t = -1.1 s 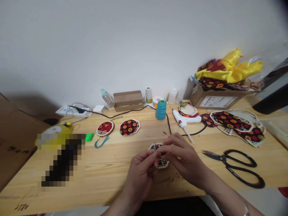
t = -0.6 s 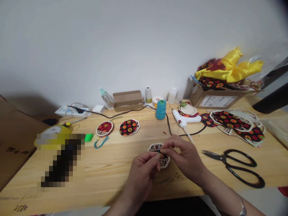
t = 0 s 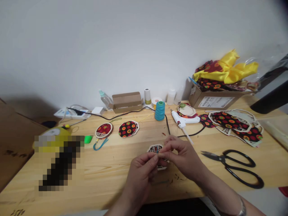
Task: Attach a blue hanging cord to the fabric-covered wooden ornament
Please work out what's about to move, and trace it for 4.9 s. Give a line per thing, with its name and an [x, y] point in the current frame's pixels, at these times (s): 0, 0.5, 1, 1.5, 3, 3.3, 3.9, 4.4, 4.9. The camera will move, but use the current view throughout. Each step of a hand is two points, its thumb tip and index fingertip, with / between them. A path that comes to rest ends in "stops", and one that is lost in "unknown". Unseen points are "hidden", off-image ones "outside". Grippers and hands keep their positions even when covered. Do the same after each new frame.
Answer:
thin blue cord: [157, 152] [160, 154] [159, 154] [159, 156] [148, 151] [145, 152] [138, 143] [137, 146] [139, 145]
left hand: [159, 155]/[163, 159] [161, 158]/[164, 166] [160, 157]/[162, 166] [162, 160]/[162, 173] [149, 153]/[153, 151] [145, 149]/[146, 143] [122, 141]/[124, 141] [137, 146]/[140, 142] [130, 145]/[132, 145]
right hand: [160, 154]/[161, 157] [161, 151]/[163, 154] [163, 145]/[159, 153] [159, 155]/[159, 158] [153, 153]/[142, 153] [154, 154]/[150, 162] [162, 140]/[160, 145] [141, 154]/[134, 136] [157, 141]/[156, 146]

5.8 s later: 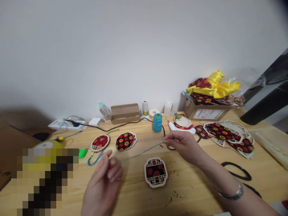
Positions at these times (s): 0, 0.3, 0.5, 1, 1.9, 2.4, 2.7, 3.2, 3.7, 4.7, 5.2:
black scissors: [232, 176] [232, 176] [232, 176] [232, 176] [232, 176] [232, 176] [232, 176] [226, 180] [188, 196] [181, 192] [184, 197]
thin blue cord: [136, 155] [152, 156] [151, 157] [152, 157] [149, 161] [149, 161] [149, 162] [152, 162] [151, 164] [155, 171] [152, 167]
right hand: [165, 141]/[165, 146] [159, 147]/[158, 152] [155, 151]/[154, 157] [155, 154]/[153, 160] [157, 114]/[156, 117] [180, 83]/[179, 82] [205, 149]/[190, 142] [233, 186]/[224, 176] outside/[181, 203] [172, 201]/[179, 201] [182, 212]/[186, 213]

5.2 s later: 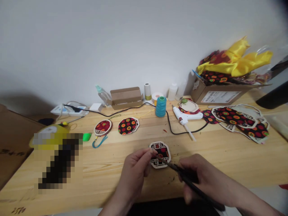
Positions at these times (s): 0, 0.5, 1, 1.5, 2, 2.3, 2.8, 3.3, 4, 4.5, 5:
black scissors: [188, 179] [215, 169] [241, 159] stops
thin blue cord: [154, 151] [142, 157] [151, 152] [156, 152] [158, 156] [153, 147] [152, 146] [154, 142] [150, 142] [151, 142] [154, 143]
left hand: [152, 150]/[156, 154] [128, 135]/[142, 138] [134, 139]/[157, 140] [154, 148]/[161, 144] [161, 156]/[163, 161] [154, 152]/[156, 156] [153, 149]/[155, 154] [156, 146]/[159, 147] [153, 146]/[153, 147] [153, 147]/[153, 150] [155, 148]/[156, 153]

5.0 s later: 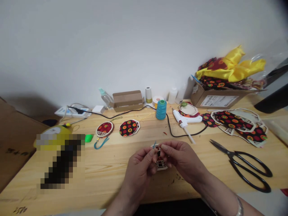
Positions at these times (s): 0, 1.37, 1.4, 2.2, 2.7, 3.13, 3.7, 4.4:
thin blue cord: [154, 145] [159, 148] [159, 148] [160, 152] [161, 151] [153, 148] [143, 151] [143, 144]
left hand: [155, 149]/[157, 154] [160, 151]/[162, 158] [160, 151]/[163, 159] [162, 155]/[164, 163] [164, 154]/[167, 157] [153, 150]/[156, 149] [142, 146]/[143, 147] [130, 143]/[130, 146]
right hand: [161, 146]/[159, 150] [161, 148]/[164, 155] [161, 148]/[163, 155] [161, 150]/[163, 156] [161, 147]/[165, 154] [162, 143]/[155, 134] [154, 151]/[151, 157] [168, 136]/[167, 141]

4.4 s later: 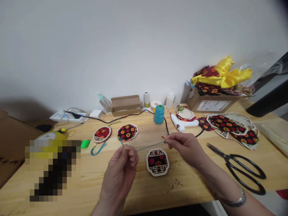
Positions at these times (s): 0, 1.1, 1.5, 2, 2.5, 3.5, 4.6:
black scissors: [234, 164] [234, 164] [234, 164] [234, 164] [232, 161] hidden [185, 172]
thin blue cord: [142, 149] [156, 156] [157, 155] stops
left hand: [129, 148]/[129, 152] [160, 156]/[165, 145] [157, 156]/[162, 153] [159, 157]/[162, 156] [158, 153]/[159, 152] [160, 153]/[163, 153] [163, 158]/[169, 155]
right hand: [167, 140]/[166, 145] [160, 152]/[160, 160] [162, 151]/[162, 157] [170, 142]/[165, 142] [228, 160]/[228, 158] unknown

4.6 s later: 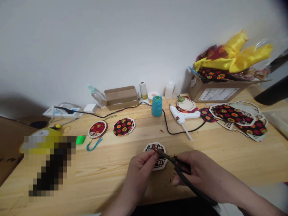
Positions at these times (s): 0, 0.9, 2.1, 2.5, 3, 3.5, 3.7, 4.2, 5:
black scissors: [182, 170] [237, 161] stops
thin blue cord: [153, 149] [149, 142] [151, 150] [155, 152] [149, 146] [147, 145] [147, 145] [146, 146] [146, 139]
left hand: [159, 154]/[166, 150] [148, 140]/[152, 141] [149, 149]/[157, 144] [157, 155]/[162, 154] [149, 149]/[153, 150] [147, 148]/[151, 151] [149, 149]/[151, 152] [147, 148]/[151, 152] [148, 142]/[153, 141]
right hand: [176, 175]/[179, 180] [241, 158]/[239, 163] [153, 149]/[153, 152] [156, 148]/[157, 154] [165, 134]/[160, 136] [158, 137]/[159, 141] [161, 118]/[161, 122] unknown

